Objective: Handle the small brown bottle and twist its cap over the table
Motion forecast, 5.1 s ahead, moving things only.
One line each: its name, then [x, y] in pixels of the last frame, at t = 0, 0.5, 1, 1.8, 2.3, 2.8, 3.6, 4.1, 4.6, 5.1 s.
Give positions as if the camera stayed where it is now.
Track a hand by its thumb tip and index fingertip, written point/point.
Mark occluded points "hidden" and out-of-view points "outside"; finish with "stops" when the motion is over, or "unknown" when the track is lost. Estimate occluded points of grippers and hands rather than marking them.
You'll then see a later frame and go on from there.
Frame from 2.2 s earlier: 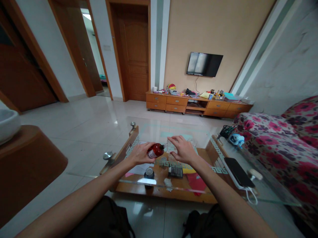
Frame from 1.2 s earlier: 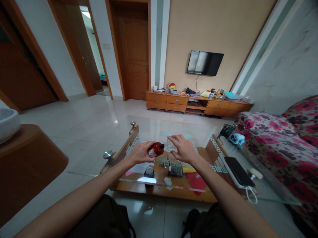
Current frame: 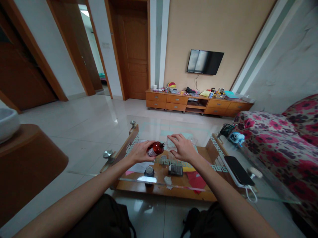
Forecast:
clear glass cup: [170, 145] [170, 145] [170, 145] [170, 144] [170, 143] [168, 143] [164, 141] [163, 142] [165, 140] [165, 140]
right hand: [172, 150]/[168, 136] [172, 150]/[168, 136] [173, 150]/[168, 136] [174, 150]/[166, 137] [175, 148]/[166, 137] [175, 146]/[164, 137] [170, 143]/[159, 136] [167, 143]/[157, 137] [171, 142]/[159, 136] [171, 141]/[159, 136]

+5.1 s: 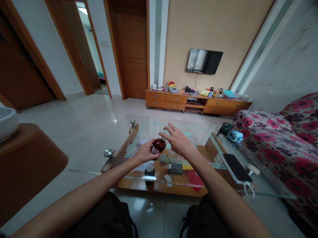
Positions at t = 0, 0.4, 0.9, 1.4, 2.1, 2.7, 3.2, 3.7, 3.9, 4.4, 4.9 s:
small brown bottle: [158, 146] [158, 147] [158, 146] [157, 146] [153, 149] [151, 150] [151, 151] [151, 152] [151, 152] [150, 151] [151, 149]
clear glass cup: [166, 138] [165, 138] [164, 137] [163, 136] [157, 135] hidden hidden hidden hidden hidden [152, 134]
left hand: [160, 154]/[159, 142] [160, 154]/[158, 142] [160, 154]/[158, 142] [159, 155]/[158, 142] [156, 154]/[154, 143] [154, 155]/[153, 146] [153, 155]/[153, 147] unknown
right hand: [172, 139]/[160, 134] [171, 139]/[159, 136] [169, 140]/[158, 137] [165, 141]/[157, 137] [156, 141]/[150, 137] [150, 142]/[146, 140] [150, 142]/[145, 140] [148, 142]/[144, 141] [147, 142]/[144, 141] [147, 142]/[143, 142] [154, 139]/[145, 136]

